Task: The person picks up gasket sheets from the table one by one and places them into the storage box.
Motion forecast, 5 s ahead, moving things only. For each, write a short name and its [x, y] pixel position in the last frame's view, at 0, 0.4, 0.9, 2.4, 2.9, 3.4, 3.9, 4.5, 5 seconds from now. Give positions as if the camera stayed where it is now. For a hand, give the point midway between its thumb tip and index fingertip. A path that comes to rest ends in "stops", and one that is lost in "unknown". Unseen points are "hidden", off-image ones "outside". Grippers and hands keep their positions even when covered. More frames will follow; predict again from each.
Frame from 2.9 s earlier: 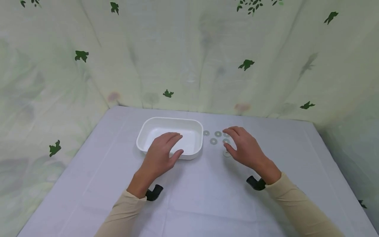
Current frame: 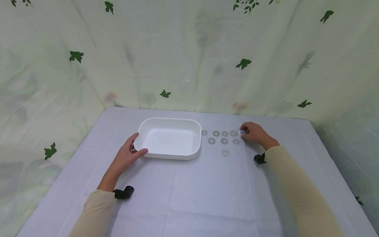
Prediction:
round metal gasket: [242, 133] [241, 134] [240, 135] [223, 118] [210, 118] [189, 122] [172, 127] [167, 128] [168, 129]
right hand: [236, 134] [236, 134] [236, 134] [214, 120] [200, 119] [181, 123] [165, 128] [160, 129] [161, 130]

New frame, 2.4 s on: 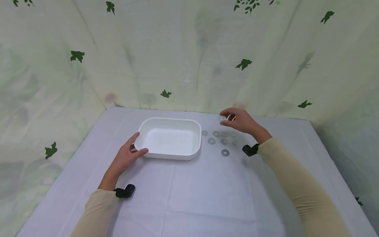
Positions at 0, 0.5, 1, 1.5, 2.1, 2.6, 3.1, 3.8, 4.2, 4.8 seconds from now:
round metal gasket: [223, 118] [210, 118] [189, 122] [173, 127] [167, 128] [168, 129] [170, 137] stops
right hand: [214, 120] [201, 119] [181, 123] [166, 128] [160, 129] [161, 129] [167, 126] [199, 120] [212, 122] [225, 126]

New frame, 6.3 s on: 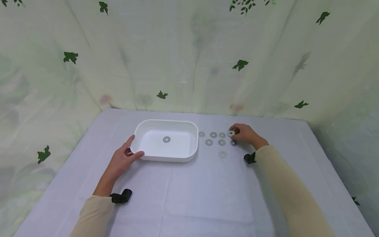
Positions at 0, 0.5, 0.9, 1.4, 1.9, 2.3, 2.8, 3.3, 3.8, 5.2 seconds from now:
round metal gasket: [231, 133] [229, 131] [221, 124] [208, 118] [186, 125] [178, 131] [172, 132] [173, 148] stops
right hand: [225, 134] [223, 130] [214, 124] [201, 119] [181, 125] [171, 131] [166, 133] [178, 122] [206, 122] [197, 135]

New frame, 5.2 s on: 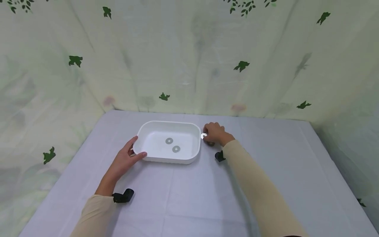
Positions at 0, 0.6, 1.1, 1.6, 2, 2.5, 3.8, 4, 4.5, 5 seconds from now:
round metal gasket: [204, 136] [204, 136] [208, 124] [197, 123] [186, 124] [177, 128] [181, 129] [181, 130] [182, 137] [183, 143]
right hand: [199, 136] [197, 137] [201, 125] [190, 124] [180, 125] [171, 129] [175, 130] [175, 130] [176, 128] [192, 125]

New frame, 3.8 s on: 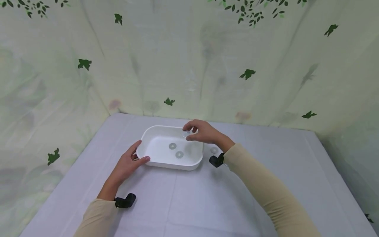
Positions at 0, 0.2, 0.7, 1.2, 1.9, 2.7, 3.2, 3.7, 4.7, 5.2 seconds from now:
round metal gasket: [186, 134] [185, 135] [186, 141] [187, 148] stops
round metal gasket: [228, 143] [228, 143] [228, 143] [228, 143] [228, 143] [228, 143] [228, 141] [228, 142] [226, 133] [214, 129]
right hand: [180, 135] [179, 135] [180, 133] [197, 131] [222, 132] [224, 140] [223, 142] [222, 143] [219, 134] [208, 130]

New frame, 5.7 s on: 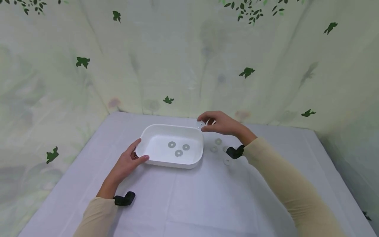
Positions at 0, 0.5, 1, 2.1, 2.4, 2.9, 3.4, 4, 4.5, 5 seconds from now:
round metal gasket: [200, 124] [179, 129] [167, 139] [167, 153] stops
right hand: [194, 126] [172, 130] [161, 140] [161, 136] [180, 133] [209, 134] [215, 133] [214, 139] stops

